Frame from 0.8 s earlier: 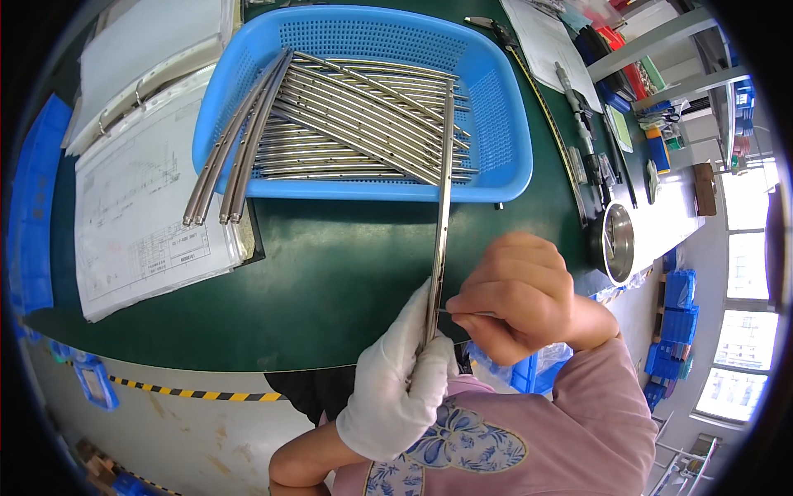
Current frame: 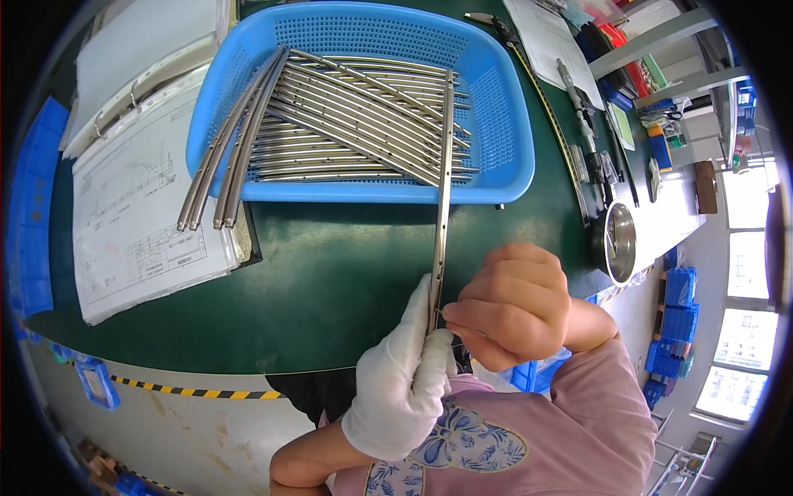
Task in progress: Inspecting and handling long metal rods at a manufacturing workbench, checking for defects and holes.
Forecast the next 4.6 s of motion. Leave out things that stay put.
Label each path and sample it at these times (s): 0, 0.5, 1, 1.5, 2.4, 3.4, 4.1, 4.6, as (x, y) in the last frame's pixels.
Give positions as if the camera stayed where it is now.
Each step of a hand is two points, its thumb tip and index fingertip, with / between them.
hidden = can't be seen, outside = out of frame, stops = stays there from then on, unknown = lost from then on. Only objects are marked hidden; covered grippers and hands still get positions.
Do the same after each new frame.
long steel rod with holes: (442, 221) (439, 216) (396, 221) (409, 219) (414, 221) (399, 220) (402, 226) (298, 155)
thin metal pin gauge: (444, 311) (466, 182) (458, 173) (450, 163) (452, 165) hidden hidden (599, 98)
left hand: (434, 335)/(426, 278) (419, 332)/(409, 283) (257, 296)/(316, 263) (329, 281)/(377, 290) (388, 298)/(397, 299) (382, 307)/(387, 303) (400, 305)/(397, 307) (284, 212)/(296, 227)
right hand: (459, 310)/(457, 307) (484, 192)/(480, 188) (447, 164)/(448, 171) (443, 179)/(449, 179) (447, 182)/(455, 180) (467, 153)/(445, 147) (456, 147)/(440, 154) (621, 111)/(599, 96)

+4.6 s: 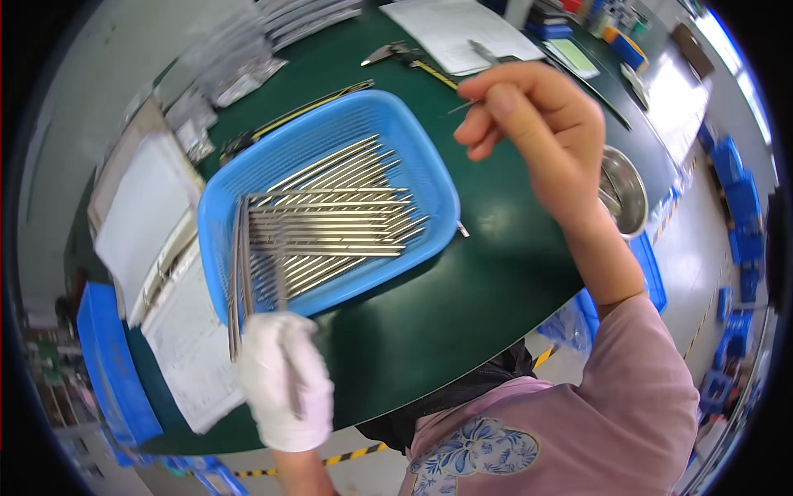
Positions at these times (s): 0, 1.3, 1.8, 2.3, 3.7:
long steel rod with holes: (281, 291) hidden (252, 287) stops
thin metal pin gauge: (462, 108) hidden (412, 336) (405, 370) hidden
small blue tube with label: hidden (617, 199) (437, 358) (436, 377) hidden
left hand: (289, 331)/(301, 337) (418, 322)/(425, 290) (418, 354)/(419, 352) (391, 387)/(398, 379) (358, 381)/(342, 350)
right hand: (491, 101)/(463, 104) (613, 202)/(616, 188) (438, 374)/(421, 357) (420, 385)/(437, 367) (628, 174)/(622, 169)

